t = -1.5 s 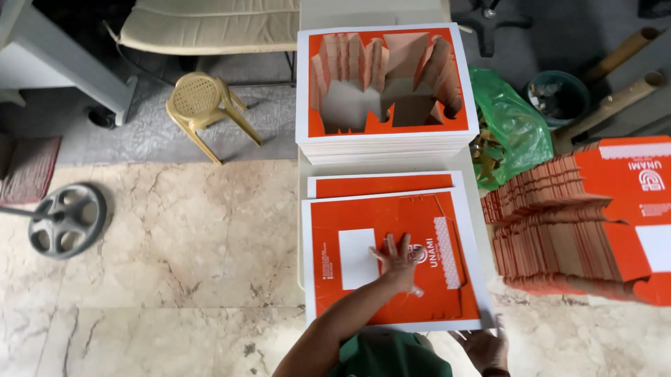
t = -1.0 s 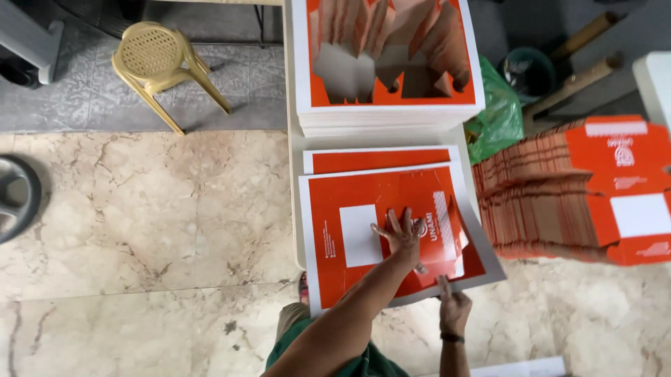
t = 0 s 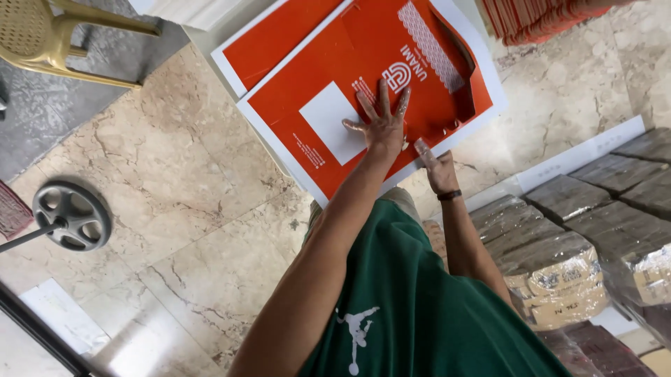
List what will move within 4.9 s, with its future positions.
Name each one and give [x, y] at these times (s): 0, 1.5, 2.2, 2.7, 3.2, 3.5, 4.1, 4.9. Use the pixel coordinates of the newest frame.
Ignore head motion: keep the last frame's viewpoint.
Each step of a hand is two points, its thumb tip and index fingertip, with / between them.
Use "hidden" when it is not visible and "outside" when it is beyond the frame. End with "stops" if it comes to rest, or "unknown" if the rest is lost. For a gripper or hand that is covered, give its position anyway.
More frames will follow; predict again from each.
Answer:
orange die-cut sheet with white border: [369, 103] [372, 91] [379, 75] [328, 76] [384, 82] [368, 109] [397, 127] [349, 114]
left hand: [396, 135]/[407, 83] [331, 178]/[340, 116] [340, 145]/[355, 117] [345, 111]/[342, 85] [272, 77]/[272, 61] [316, 98]/[298, 74] [351, 193]/[350, 200] [409, 207]/[416, 192]
right hand: [424, 141]/[423, 140] [358, 168]/[364, 180] [399, 204]/[386, 178] unknown

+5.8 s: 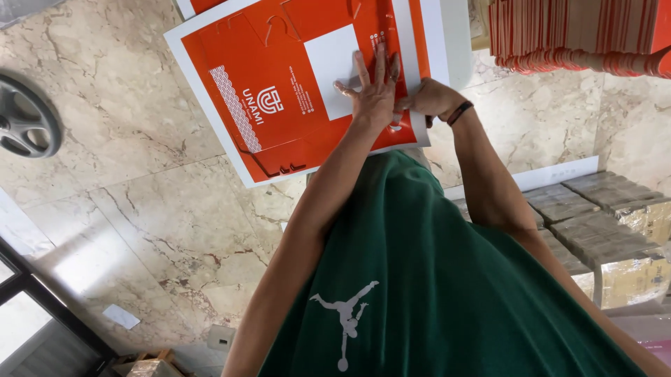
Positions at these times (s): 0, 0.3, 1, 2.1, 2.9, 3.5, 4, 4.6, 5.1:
orange die-cut sheet with white border: [301, 79] [302, 83] [312, 89] [323, 101] [321, 79] [327, 78] [319, 76] [324, 72] [326, 75]
left hand: [392, 116]/[396, 58] [380, 100]/[389, 69] [244, 167]/[225, 142] [328, 132]/[350, 90] [332, 119]/[361, 86] [332, 113]/[362, 82] [255, 138]/[213, 122] [263, 135]/[228, 130] [253, 132]/[229, 127]
right hand: [393, 110]/[397, 110] [398, 113]/[404, 121] [406, 143]/[399, 145] [337, 153]/[330, 174] [337, 121]/[336, 145] [345, 143]/[346, 163] [433, 66]/[451, 61] [415, 45]/[442, 37] [414, 53]/[442, 42]

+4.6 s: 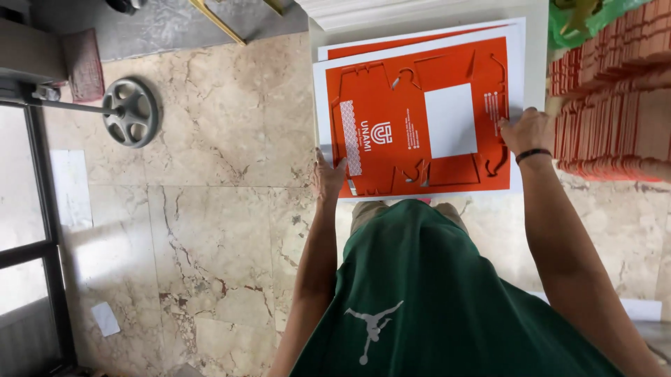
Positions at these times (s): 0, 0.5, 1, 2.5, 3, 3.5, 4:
orange die-cut sheet with white border: [417, 120] [419, 123] [414, 104] outside outside outside outside
left hand: [346, 159]/[317, 148] [337, 156]/[317, 148] [319, 151]/[294, 136] outside outside [339, 63]/[315, 34] [362, 134]/[338, 121]
right hand: [500, 121]/[525, 121] [501, 122]/[527, 121] [526, 101]/[550, 83] outside outside [507, 36]/[524, 5] [505, 100]/[520, 89]

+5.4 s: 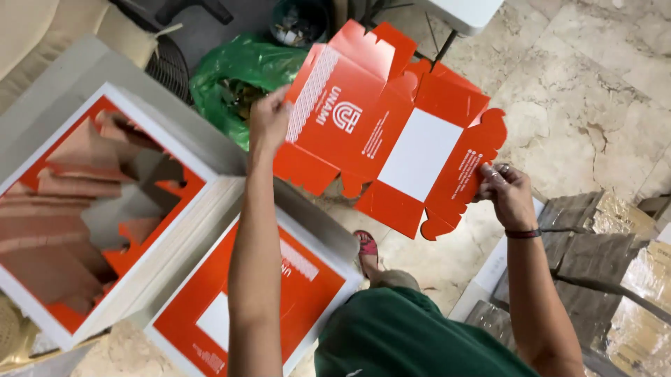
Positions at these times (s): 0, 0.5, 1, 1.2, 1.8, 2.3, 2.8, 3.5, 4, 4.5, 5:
orange UNAMI box blank: [388, 131] [396, 107] [398, 105] [407, 123] stops
orange die-cut sheet with white border: [246, 298] [246, 298] [246, 298] [246, 298] [258, 293] [256, 292] [262, 293] [249, 303] [252, 304] [270, 325] [269, 316]
left hand: [290, 102]/[289, 86] [331, 96]/[304, 90] [330, 101]/[314, 98] [306, 131]/[280, 119] [178, 326]/[154, 322] [178, 325]/[154, 315] [179, 324]/[160, 318] [159, 361]/[164, 352] outside outside outside
right hand: [484, 163]/[484, 173] [494, 98]/[509, 96] [480, 85]/[478, 87] [512, 97]/[508, 88] [347, 276]/[355, 269] [344, 274]/[352, 267] [348, 274]/[357, 264] [344, 281]/[354, 271] [346, 274]/[354, 264] [362, 292]/[370, 285] [348, 307]/[351, 302]

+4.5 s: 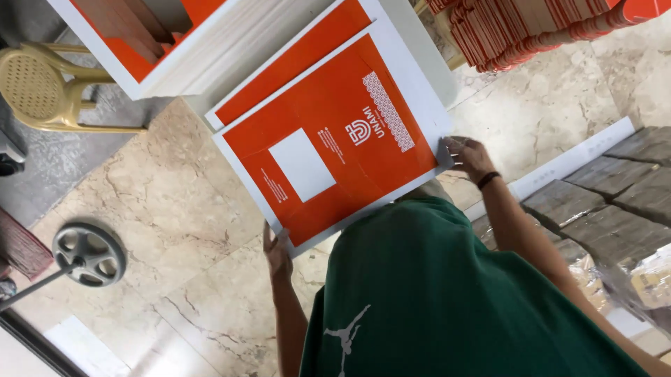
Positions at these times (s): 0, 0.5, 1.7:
orange die-cut sheet with white border: [330, 147] [340, 133] [333, 126]
left hand: [286, 226]/[274, 218] [308, 222]/[282, 214] [368, 86]/[342, 39]
right hand: [446, 138]/[451, 136] [441, 142]/[435, 142] [431, 40]/[402, 28]

